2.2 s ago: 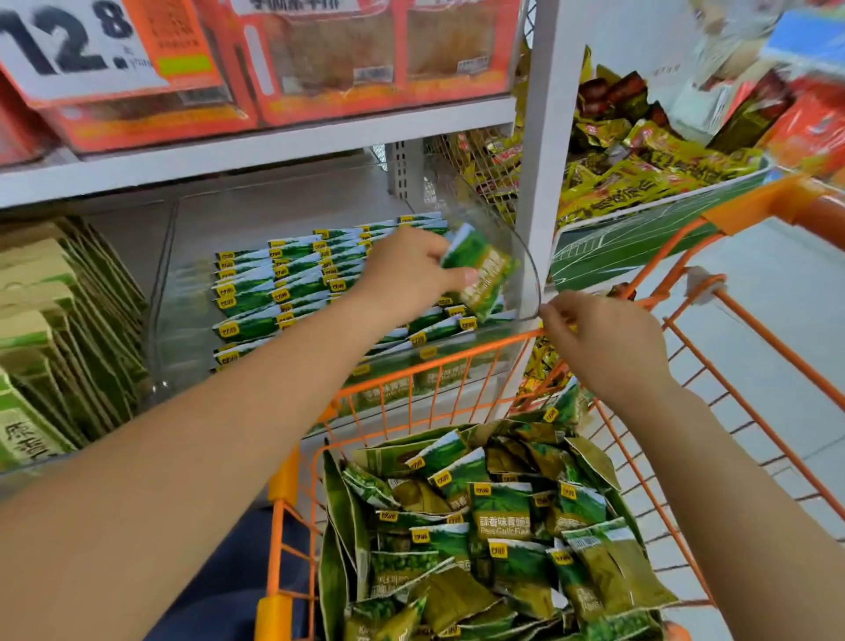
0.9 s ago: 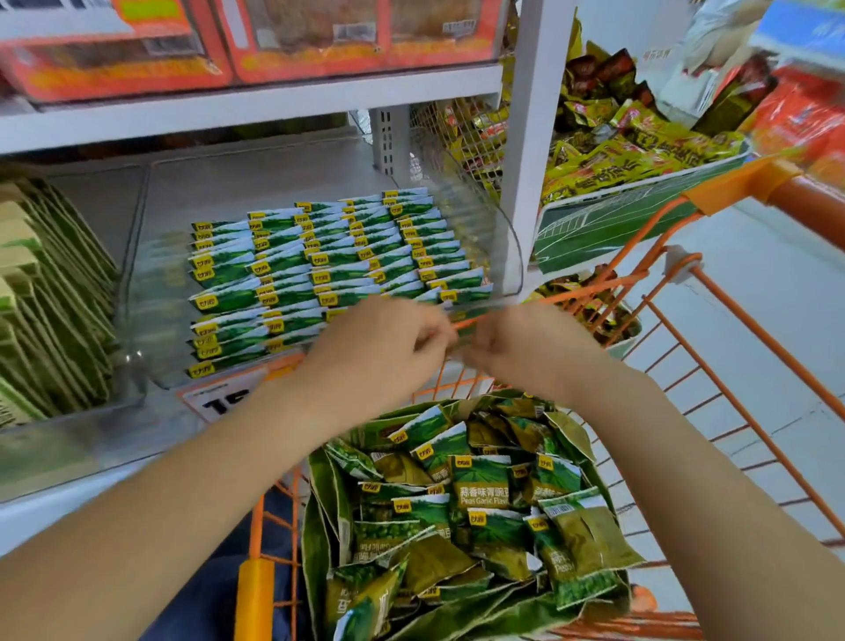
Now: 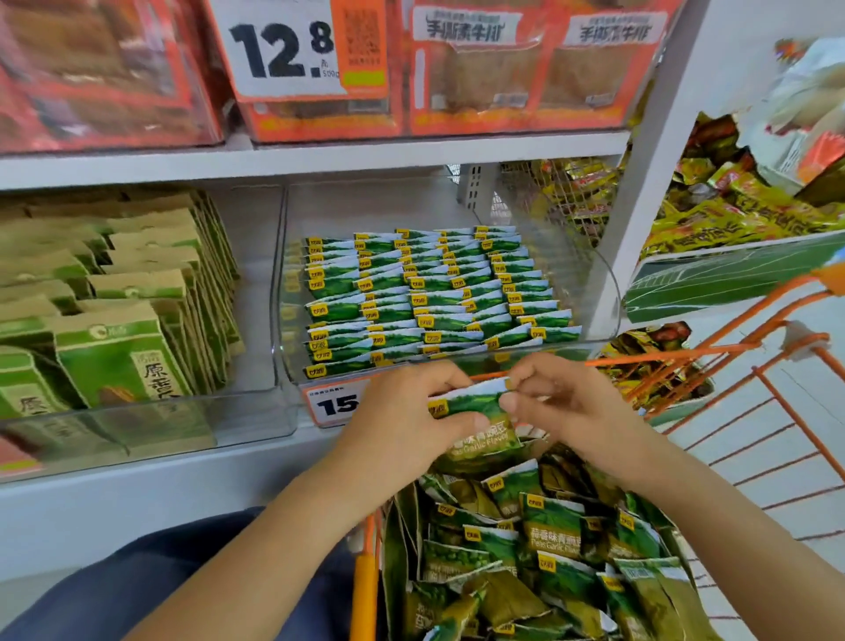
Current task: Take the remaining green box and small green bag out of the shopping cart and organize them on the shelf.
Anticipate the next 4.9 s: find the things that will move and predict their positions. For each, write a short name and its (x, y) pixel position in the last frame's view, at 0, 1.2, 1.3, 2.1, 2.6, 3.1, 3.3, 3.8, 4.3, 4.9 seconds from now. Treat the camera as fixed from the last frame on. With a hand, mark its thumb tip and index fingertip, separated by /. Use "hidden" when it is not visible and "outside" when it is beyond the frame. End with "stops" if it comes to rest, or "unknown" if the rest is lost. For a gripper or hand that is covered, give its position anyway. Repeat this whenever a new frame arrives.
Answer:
small green pea snack packet: (477, 423) (319, 220) (306, 207) stops
small green pea snack packet: hidden hidden hidden (490, 559) (369, 376) (333, 221) (323, 213) (310, 218) stops
small green pea snack packet: hidden hidden hidden hidden hidden hidden hidden hidden (442, 570) (411, 454)
left hand: (496, 415)/(488, 398) (317, 266)/(306, 231) (317, 265)/(300, 230) (441, 391)/(459, 376) (396, 353)/(410, 357) (306, 266)/(278, 229) (314, 271)/(304, 241) (312, 274)/(295, 238) (415, 409)/(424, 411) (376, 331)/(387, 333)
right hand: (491, 402)/(508, 401) (338, 217)/(355, 239) (347, 209)/(355, 233) (483, 576)/(475, 552) (390, 344)/(435, 358) (373, 215)/(375, 213) (343, 200)/(352, 196) (356, 220)/(368, 216) (454, 587)/(436, 557) (412, 466)/(456, 486)

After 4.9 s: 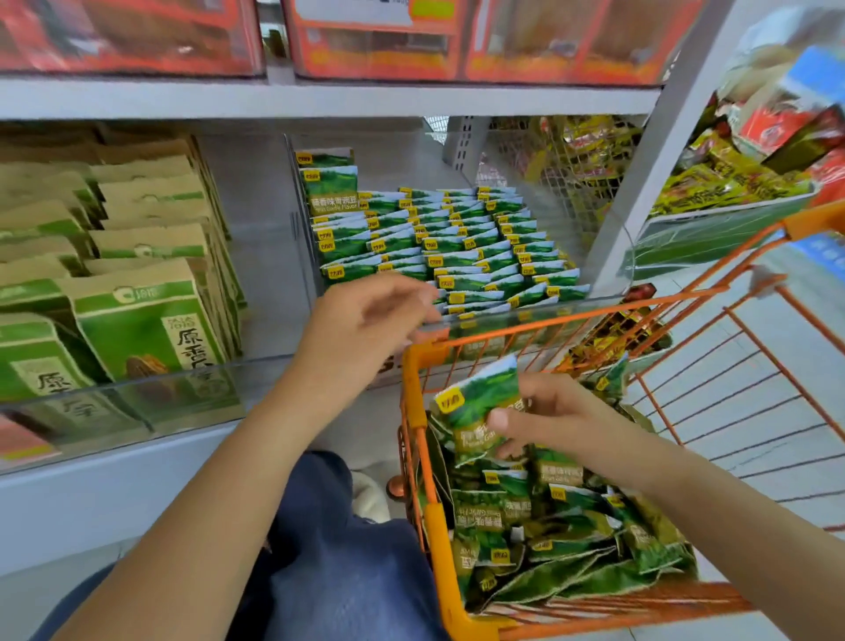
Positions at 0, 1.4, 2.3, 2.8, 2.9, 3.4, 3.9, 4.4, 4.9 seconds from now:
small green pea snack packet: (481, 408) (321, 180) stops
small green pea snack packet: hidden hidden (466, 473) (418, 294) (398, 258) (342, 193) (347, 200) (340, 194) (340, 194)
small green pea snack packet: hidden hidden hidden hidden hidden hidden hidden (486, 437) (512, 425)
left hand: (439, 290)/(449, 291) (337, 219)/(315, 182) (450, 341)/(469, 342) (421, 294)/(418, 274) (366, 246)/(368, 232) (336, 242)/(295, 205) (334, 243)/(294, 205) (477, 369)/(489, 364) (449, 322)/(475, 319)
right hand: (481, 419)/(512, 436) (387, 193)/(398, 189) (462, 466)/(471, 452) (413, 305)/(421, 296) (395, 266)/(410, 257) (338, 202)/(357, 199) (363, 193)/(387, 187) (485, 461)/(490, 447) (514, 394)/(522, 398)

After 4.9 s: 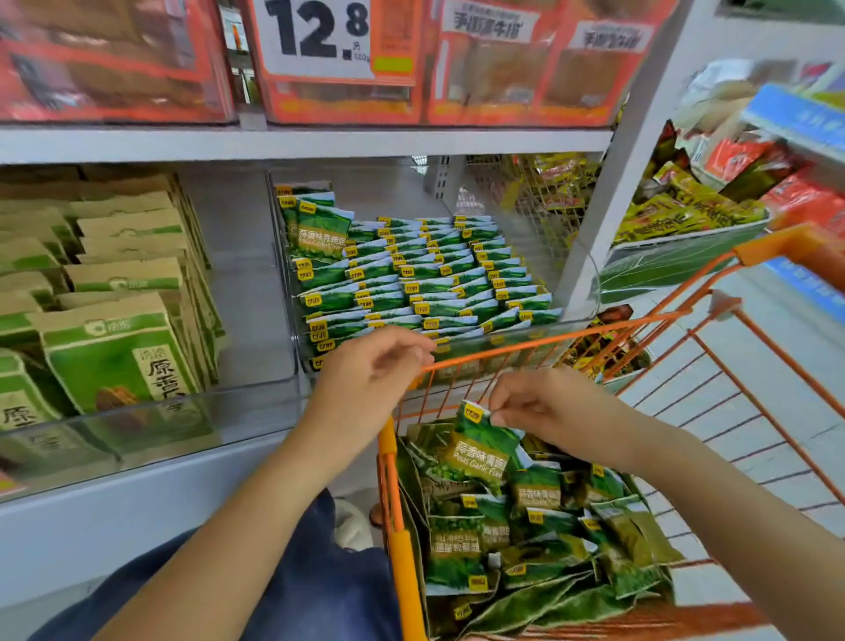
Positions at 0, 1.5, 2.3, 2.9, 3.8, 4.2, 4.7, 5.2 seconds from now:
small green pea snack packet: (479, 448) (331, 217) (321, 243) (314, 229) stops
small green pea snack packet: hidden hidden hidden hidden (434, 337) (357, 318) (355, 265) (325, 249)
left hand: (419, 348)/(442, 345) (321, 285)/(280, 246) (326, 285)/(279, 234) (373, 308)/(388, 288) (386, 301)/(409, 303) (359, 317)/(362, 292) (301, 282)/(265, 223) (289, 272)/(250, 213)
right hand: (485, 417)/(491, 421) (331, 210)/(365, 204) (317, 234)/(345, 221) (421, 371)/(444, 395) (462, 343)/(450, 325) (417, 312)/(405, 289) (357, 259)/(379, 254) (324, 254)/(348, 238)

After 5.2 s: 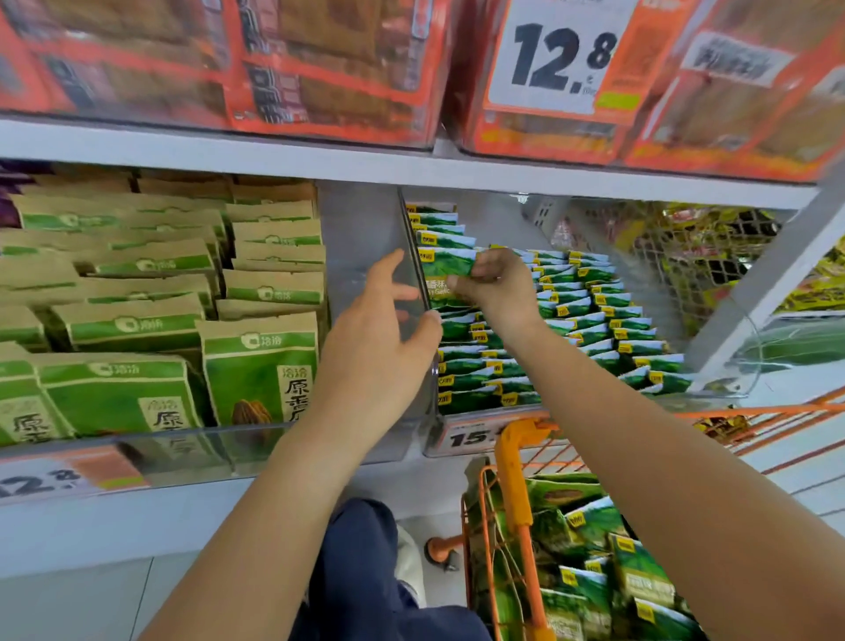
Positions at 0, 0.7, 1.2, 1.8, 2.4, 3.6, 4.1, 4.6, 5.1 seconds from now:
small green pea snack packet: hidden hidden (601, 533) (646, 427) (460, 278) (455, 287) stops
small green pea snack packet: (595, 522) (595, 522) (595, 522) (595, 522) (595, 522) (589, 539) (629, 444) (501, 310) (455, 295)
left hand: (437, 305)/(405, 237) (558, 416)/(569, 401) (580, 442)/(583, 431) (615, 409)/(610, 390) (428, 282)/(406, 244) (579, 468)/(578, 481) (619, 448)/(600, 399) (440, 326)/(427, 282) (430, 313)/(415, 269)
right hand: (444, 280)/(470, 266) (590, 421)/(571, 415) (582, 500)/(579, 501) (632, 473)/(623, 452) (464, 282)/(497, 298) (589, 525)/(608, 528) (638, 411)/(677, 445) (499, 317)/(520, 320) (445, 298)/(475, 293)

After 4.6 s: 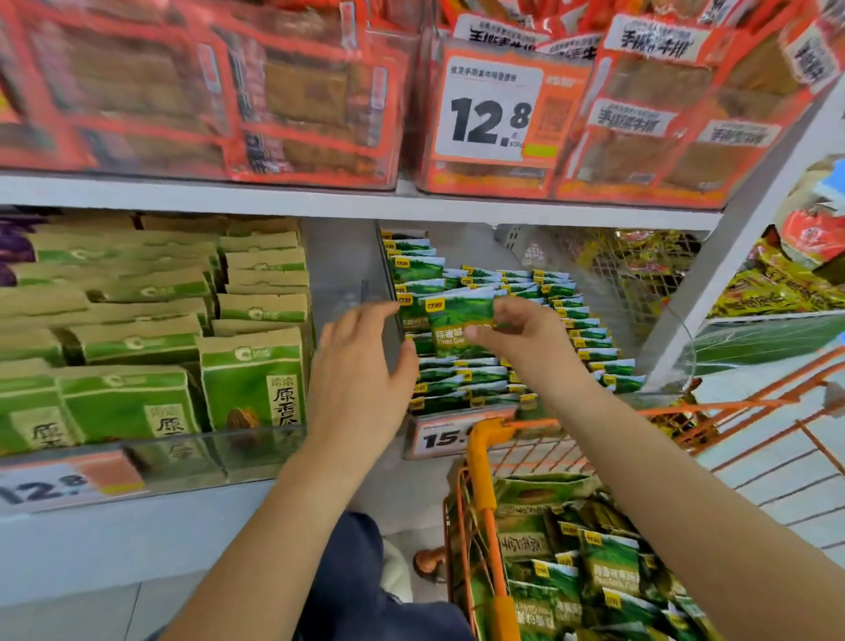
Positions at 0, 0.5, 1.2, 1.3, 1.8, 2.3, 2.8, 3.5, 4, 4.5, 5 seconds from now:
small green pea snack packet: (461, 321) (426, 311) stops
small green pea snack packet: (611, 563) (611, 563) (611, 563) (611, 563) (617, 536) (503, 352) (437, 311) (429, 317) stops
small green pea snack packet: hidden hidden outside outside outside outside outside outside outside (591, 464) (447, 327)
left hand: (410, 337)/(398, 299) (401, 326)/(387, 288) (569, 455)/(582, 453) (579, 478)/(594, 478) (599, 486)/(593, 468) (477, 352)/(466, 329) (402, 336)/(375, 288) (524, 402)/(530, 374) (588, 493)/(596, 493) (567, 433)/(568, 428) (399, 332)/(389, 297)
right hand: (461, 328)/(480, 331) (419, 315)/(445, 310) (591, 438)/(591, 445) (602, 514)/(590, 494) (590, 500)/(598, 502) (502, 361)/(546, 382) (443, 316)/(466, 319) (573, 388)/(576, 410) outside/(609, 626) (591, 435)/(591, 433) (452, 331)/(484, 346)

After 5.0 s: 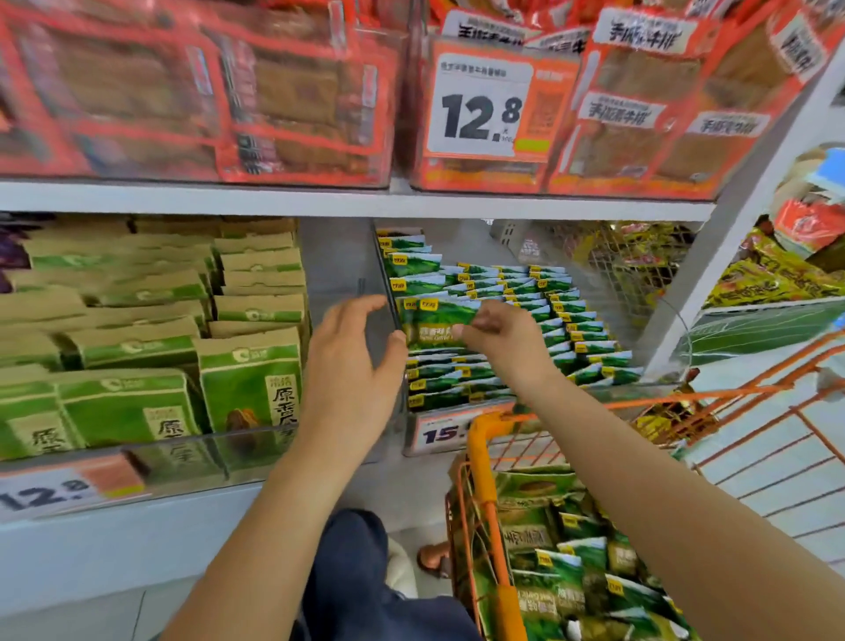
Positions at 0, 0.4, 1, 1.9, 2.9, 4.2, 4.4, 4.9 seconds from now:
small green pea snack packet: (444, 324) (434, 339) (438, 333) stops
small green pea snack packet: hidden hidden hidden (505, 404) (451, 350) stops
small green pea snack packet: hidden hidden hidden hidden hidden (575, 414) (522, 396) (443, 366)
left hand: (396, 329)/(385, 295) (400, 324)/(386, 285) (566, 477)/(577, 481) (496, 396)/(497, 382) (579, 450)/(580, 439) (552, 417)/(528, 392) (518, 405)/(520, 355) (439, 363)/(417, 340)
right hand: (449, 328)/(481, 341) (435, 343)/(456, 327) (584, 512)/(586, 494) (512, 407)/(524, 405) (546, 447)/(556, 457) (567, 425)/(554, 407) (507, 395)/(502, 388) (511, 412)/(512, 383)

